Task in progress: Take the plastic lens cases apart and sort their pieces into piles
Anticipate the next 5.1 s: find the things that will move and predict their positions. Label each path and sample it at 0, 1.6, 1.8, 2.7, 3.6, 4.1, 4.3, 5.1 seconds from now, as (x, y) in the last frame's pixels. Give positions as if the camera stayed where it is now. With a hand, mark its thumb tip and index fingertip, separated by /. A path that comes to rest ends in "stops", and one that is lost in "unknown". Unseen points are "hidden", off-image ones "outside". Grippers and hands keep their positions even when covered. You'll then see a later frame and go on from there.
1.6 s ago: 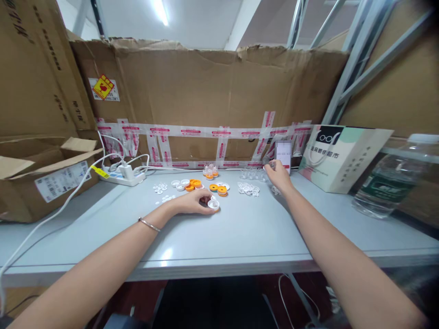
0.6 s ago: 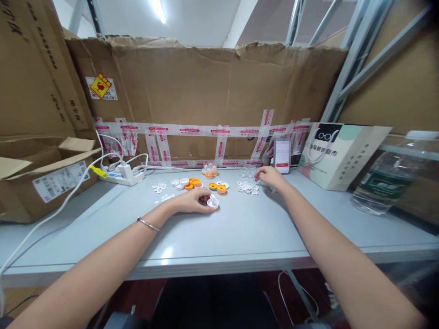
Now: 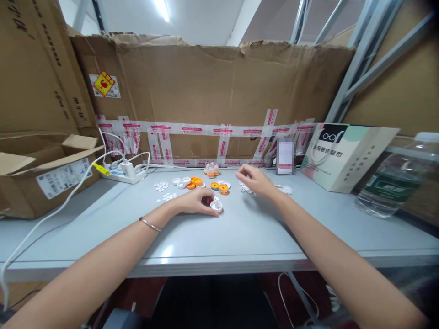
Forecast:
white lens holder stem: (216, 200) (223, 185) (224, 176) (219, 178) (216, 181) (213, 177) (214, 177) (212, 173)
white perforated lens basket flap: hidden (225, 184) (225, 175) (220, 177) (216, 180) (215, 176) (218, 179) (245, 174)
right hand: (237, 175)/(238, 178) (216, 186)/(225, 194) (214, 176)/(221, 185) (217, 180)/(219, 190) (220, 174)/(218, 190) (216, 175)/(217, 188) (215, 177)/(218, 191) (244, 174)/(248, 178)

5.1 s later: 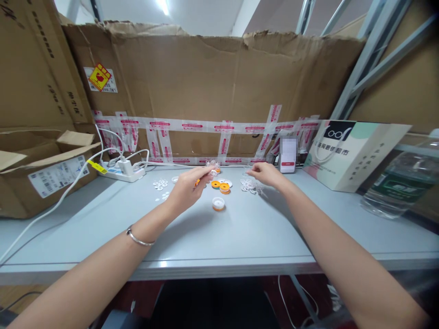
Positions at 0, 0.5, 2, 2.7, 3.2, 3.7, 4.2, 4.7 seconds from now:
white lens holder stem: (213, 172) (214, 184) (220, 185) (219, 182) (216, 177) (216, 178) (217, 182) (285, 178)
white perforated lens basket flap: hidden hidden (222, 185) (220, 181) (247, 178) (248, 180) hidden hidden
left hand: (211, 177)/(217, 169) (219, 189)/(220, 185) (217, 187)/(224, 183) (219, 186)/(222, 180) (218, 184)/(217, 178) (219, 186)/(218, 179) (222, 190)/(217, 177) (222, 191)/(221, 189)
right hand: (246, 173)/(250, 177) (217, 181)/(222, 194) (219, 182)/(218, 186) (218, 182)/(222, 186) (248, 179)/(247, 179) (249, 178)/(250, 178) (218, 183)/(219, 185) (283, 179)/(290, 181)

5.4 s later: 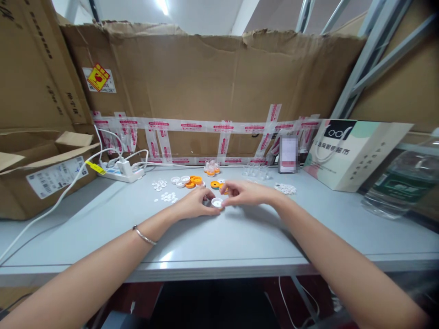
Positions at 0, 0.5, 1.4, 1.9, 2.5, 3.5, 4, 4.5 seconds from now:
white round lens case collar: (217, 202) (218, 199) (220, 181) (187, 165) (176, 179) stops
small white plastic gear: hidden hidden (218, 205) (218, 205) (218, 205) (215, 202) (211, 198) (208, 194)
left hand: (221, 212)/(216, 201) (220, 211)/(213, 208) (218, 187)/(223, 173) (188, 167)/(187, 166) (178, 180)/(177, 179) (216, 205)/(214, 205) (214, 207)/(212, 206) (209, 196)/(209, 197)
right hand: (224, 206)/(223, 196) (219, 208)/(219, 200) (222, 185)/(219, 184) (221, 176)/(219, 177) (220, 185)/(219, 185) (214, 214)/(220, 202) stops

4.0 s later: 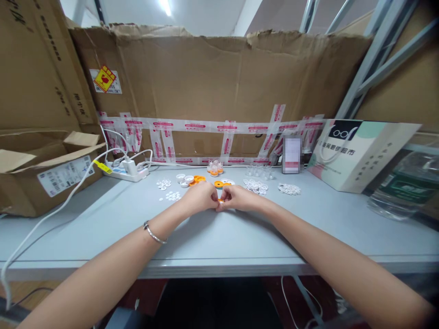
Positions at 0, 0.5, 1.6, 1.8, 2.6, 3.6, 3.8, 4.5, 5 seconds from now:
small white plastic gear: (216, 197) (212, 194) (178, 191) hidden hidden hidden hidden hidden hidden
small white plastic gear: hidden hidden (222, 204) (222, 204) (221, 204) hidden hidden (219, 184) (210, 182)
left hand: (218, 206)/(216, 205) (214, 196)/(213, 196) (175, 190)/(176, 191) (190, 181)/(190, 185) (223, 212)/(219, 205) (222, 211)/(220, 204) (221, 210)/(219, 203) (220, 189)/(219, 187) (208, 183)/(209, 182)
right hand: (218, 212)/(224, 202) (217, 211)/(224, 203) (218, 214)/(224, 203) (221, 216)/(223, 202) (220, 206)/(219, 204) (222, 209)/(225, 208) (220, 208)/(225, 209) (221, 188)/(220, 188) (218, 183)/(216, 181)

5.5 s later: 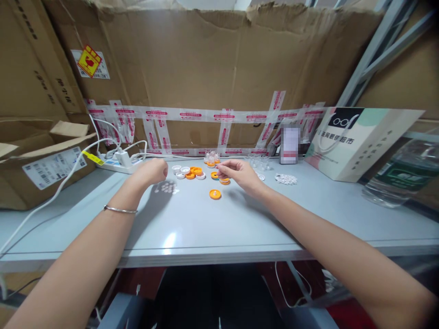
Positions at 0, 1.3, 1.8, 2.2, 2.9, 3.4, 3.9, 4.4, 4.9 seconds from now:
left hand: (160, 177)/(164, 178) (206, 184)/(207, 185) (212, 191)/(211, 192) (214, 191)/(210, 193) stops
right hand: (218, 167)/(218, 169) (218, 198)/(215, 192) (215, 199)/(214, 195) stops

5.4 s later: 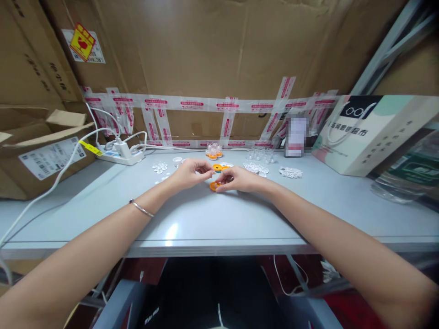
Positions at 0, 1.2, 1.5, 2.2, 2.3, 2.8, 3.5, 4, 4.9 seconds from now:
orange lens case base: (215, 186) (216, 186) (219, 169) (228, 160) (229, 162) (227, 166) (227, 173) stops
small white plastic drive wheel: hidden hidden (215, 185) (220, 183) (221, 187) (152, 144) hidden hidden hidden
right hand: (217, 191)/(216, 186) (217, 191)/(216, 184) (220, 177)/(220, 170) (228, 163)/(231, 160) (227, 165)/(230, 161) (225, 167)/(227, 163) (228, 165)/(229, 163) (234, 158)/(233, 158) (232, 156)/(230, 156)

